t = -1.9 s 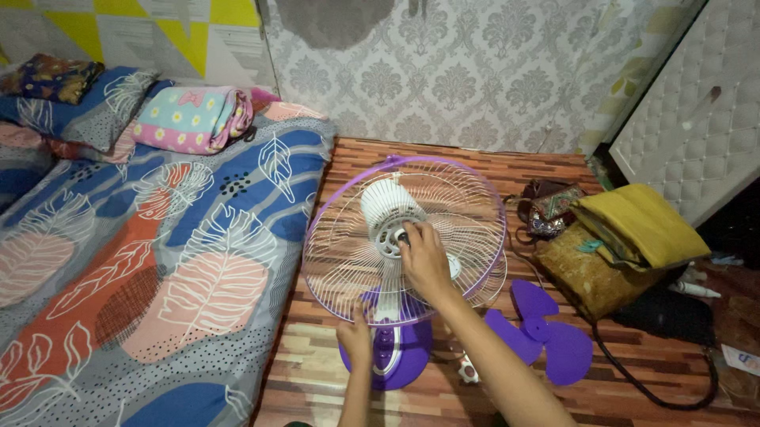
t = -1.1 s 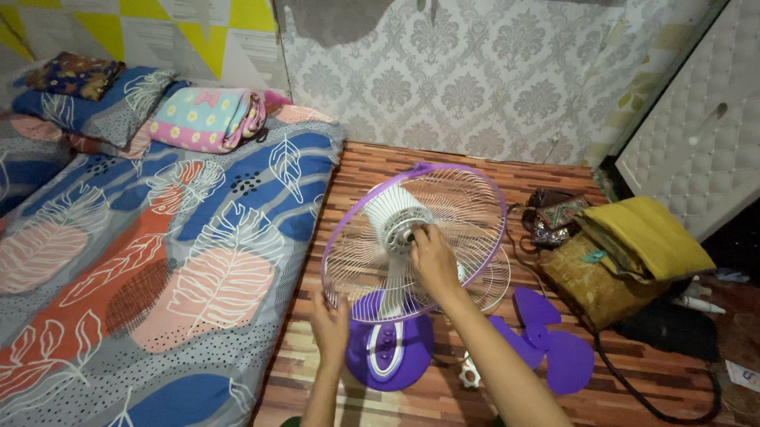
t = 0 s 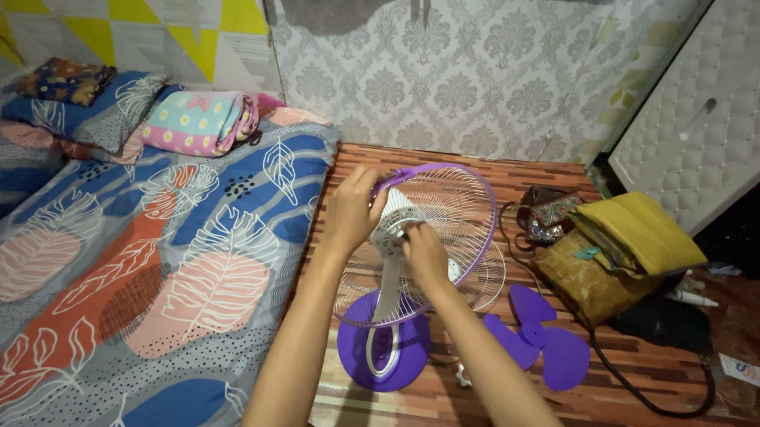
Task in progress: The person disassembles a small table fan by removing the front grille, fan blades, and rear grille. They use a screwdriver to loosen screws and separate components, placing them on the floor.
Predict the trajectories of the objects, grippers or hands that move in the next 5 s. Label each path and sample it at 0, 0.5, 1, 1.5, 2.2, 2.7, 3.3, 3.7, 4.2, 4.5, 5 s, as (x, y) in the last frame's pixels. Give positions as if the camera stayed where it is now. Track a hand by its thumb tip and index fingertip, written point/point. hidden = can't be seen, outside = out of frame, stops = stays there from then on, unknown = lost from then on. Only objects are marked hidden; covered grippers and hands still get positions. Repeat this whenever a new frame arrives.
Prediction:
left hand: (384, 188)/(380, 182) (348, 190)/(347, 177) (354, 194)/(352, 185) (408, 176)/(404, 165) (390, 168)/(387, 160) (359, 187)/(358, 176) (351, 213)/(342, 200) (334, 213)/(333, 203) (341, 212)/(338, 204) (341, 215)/(340, 201) (340, 228)/(334, 207)

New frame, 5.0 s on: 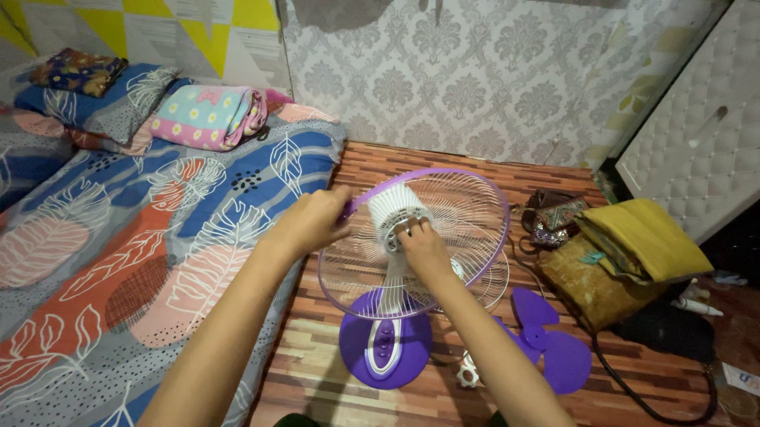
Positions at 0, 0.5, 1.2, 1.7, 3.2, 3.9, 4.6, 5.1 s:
left hand: (347, 225)/(341, 204) (343, 231)/(341, 212) (370, 225)/(360, 205) (381, 219)/(365, 201) (354, 214)/(349, 218) (348, 218)/(351, 216) (377, 212)/(376, 197) (388, 209)/(384, 200)
right hand: (407, 241)/(401, 231) (406, 242)/(399, 231) (407, 244)/(402, 229) (407, 242)/(403, 226) (418, 189)/(419, 180) (402, 209)/(415, 188) (410, 201)/(428, 188) (418, 201)/(434, 191)

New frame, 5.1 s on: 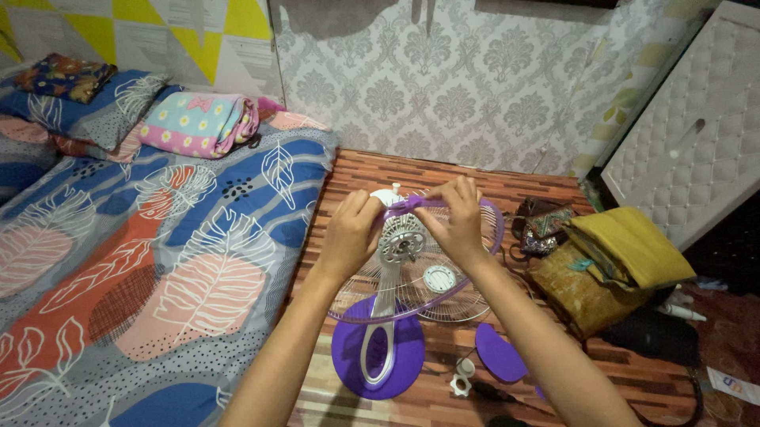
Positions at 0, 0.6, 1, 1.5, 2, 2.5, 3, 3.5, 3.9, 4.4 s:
white wire rear grille with open hub: (405, 249) (401, 249) (400, 249) (401, 248) (407, 249) (408, 254) (429, 259) (498, 278) (542, 316) (557, 361)
purple plastic rim ring: (412, 260) (383, 283) (400, 269) (403, 271) (414, 307) (414, 316) (424, 323) (469, 344) (509, 383) (526, 405)
left hand: (384, 217)/(380, 208) (377, 212)/(376, 207) (338, 232)/(341, 216) (311, 287)/(308, 263) (345, 309)/(329, 287) (322, 300)/(319, 284) (337, 297)/(337, 274) (418, 298)/(416, 269) (475, 311)/(468, 281) (484, 324)/(486, 312)
right hand: (413, 209)/(428, 199) (423, 217)/(419, 208) (445, 203)/(438, 200) (469, 219)/(462, 209) (494, 263)/(486, 247) (502, 276)/(493, 259) (516, 287)/(511, 268) (573, 318)/(568, 298) (622, 375)/(612, 363) (638, 418)/(636, 410)

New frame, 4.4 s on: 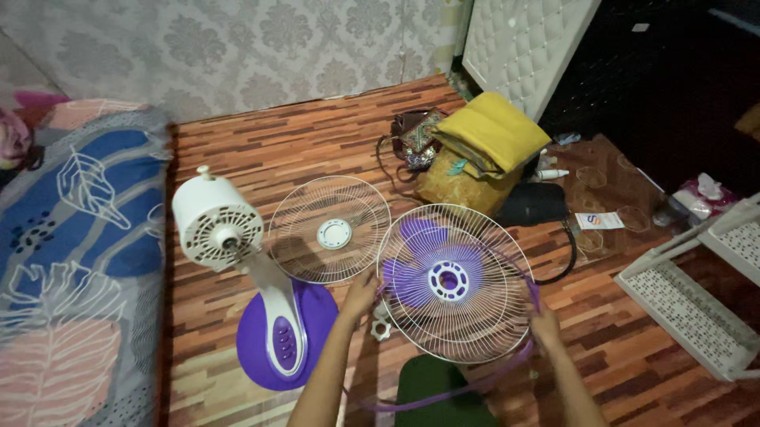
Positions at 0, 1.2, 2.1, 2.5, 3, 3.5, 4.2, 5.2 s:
white wire rear grille with open hub: (450, 281) (486, 314) (492, 319) stops
purple plastic rim ring: (439, 326) (482, 346) (423, 284) (425, 281) (432, 284) (447, 283) stops
left hand: (380, 274)/(380, 260) (400, 313)/(402, 324) (346, 296)/(337, 288) (361, 308)/(359, 298) (302, 324)/(299, 321) (285, 317)/(267, 312) (313, 330)/(310, 318) (305, 313)/(299, 294)
right hand: (524, 297)/(522, 289) (559, 347)/(548, 337) (496, 290)/(491, 280) (487, 295)/(484, 291) (477, 309)/(479, 315) (445, 313)/(447, 302) (332, 319)/(334, 296) (385, 336)/(389, 327)

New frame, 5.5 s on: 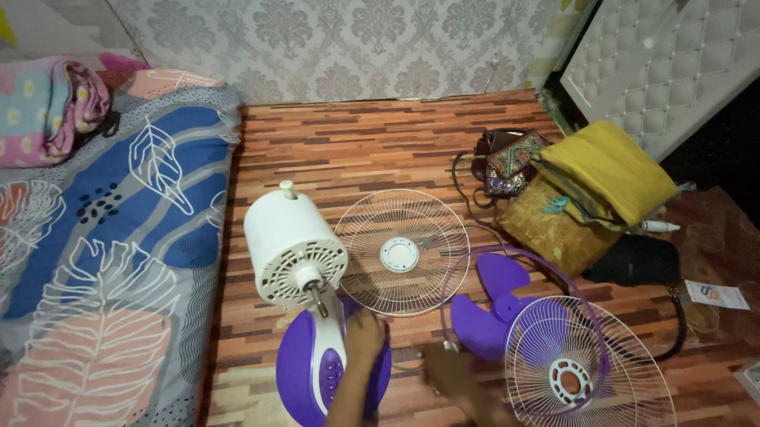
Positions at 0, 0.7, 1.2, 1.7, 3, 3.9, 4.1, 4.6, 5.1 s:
white wire front grille with solid cap: (399, 254) (401, 255) (403, 285) (368, 393) outside outside outside outside outside
dark-handled screwdriver: hidden (463, 330) (471, 340) (470, 344) (368, 404) outside outside outside outside
left hand: (376, 312)/(368, 313) (389, 294)/(387, 286) (378, 320)/(359, 297) (315, 392)/(304, 370) outside outside outside outside outside
right hand: (425, 368)/(431, 358) (470, 312)/(475, 305) (483, 316)/(485, 310) (491, 332)/(494, 326) (391, 403)/(397, 386) outside/(382, 426) outside outside outside/(371, 425)

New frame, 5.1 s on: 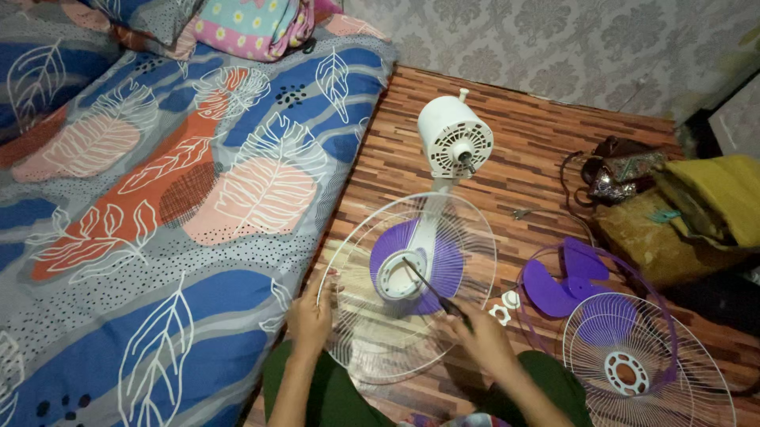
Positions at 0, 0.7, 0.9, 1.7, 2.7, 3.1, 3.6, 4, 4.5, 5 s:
white wire front grille with solid cap: (401, 276) (399, 287) (393, 295) (405, 286) stops
dark-handled screwdriver: (439, 298) (434, 309) (430, 315) (439, 306) (442, 313) (447, 327) (440, 317) (445, 326) (442, 312) (442, 325)
left hand: (327, 284)/(326, 269) (344, 291)/(344, 275) (350, 290)/(352, 274) (369, 264)/(378, 254) (368, 265)/(376, 256) stops
right hand: (453, 316)/(453, 294) (445, 327)/(443, 310) (440, 329)/(438, 315) (448, 327)/(452, 310) (446, 334)/(453, 319) (457, 327)/(446, 336) (444, 332)/(450, 318) (458, 330)/(442, 336) (444, 332)/(450, 319) (449, 329)/(440, 336)

